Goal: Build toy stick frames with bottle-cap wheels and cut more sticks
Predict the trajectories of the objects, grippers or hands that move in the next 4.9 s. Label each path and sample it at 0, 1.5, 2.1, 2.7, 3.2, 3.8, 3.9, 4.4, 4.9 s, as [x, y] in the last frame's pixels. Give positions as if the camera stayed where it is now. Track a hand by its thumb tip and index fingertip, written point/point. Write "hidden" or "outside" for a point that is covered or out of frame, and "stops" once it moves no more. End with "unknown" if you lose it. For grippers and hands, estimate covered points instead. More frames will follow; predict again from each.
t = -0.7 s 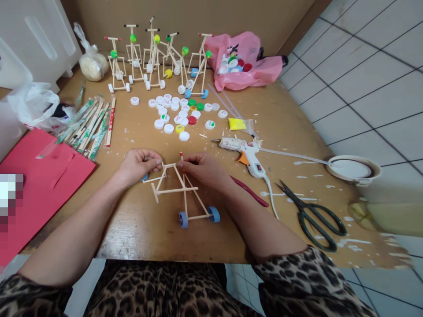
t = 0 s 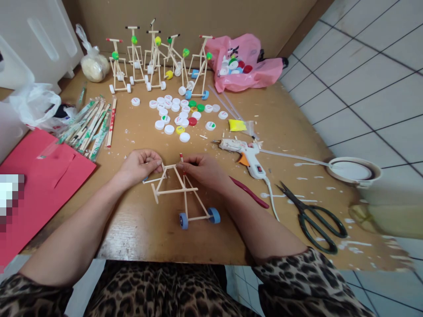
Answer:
right hand: [177, 163]/[180, 172] [177, 163]/[181, 173] [176, 164]/[180, 173] [175, 164]/[178, 168] [177, 160]/[180, 170] [177, 162]/[172, 164] [176, 162]/[172, 163] [175, 160]/[174, 165] [176, 161]/[176, 168]

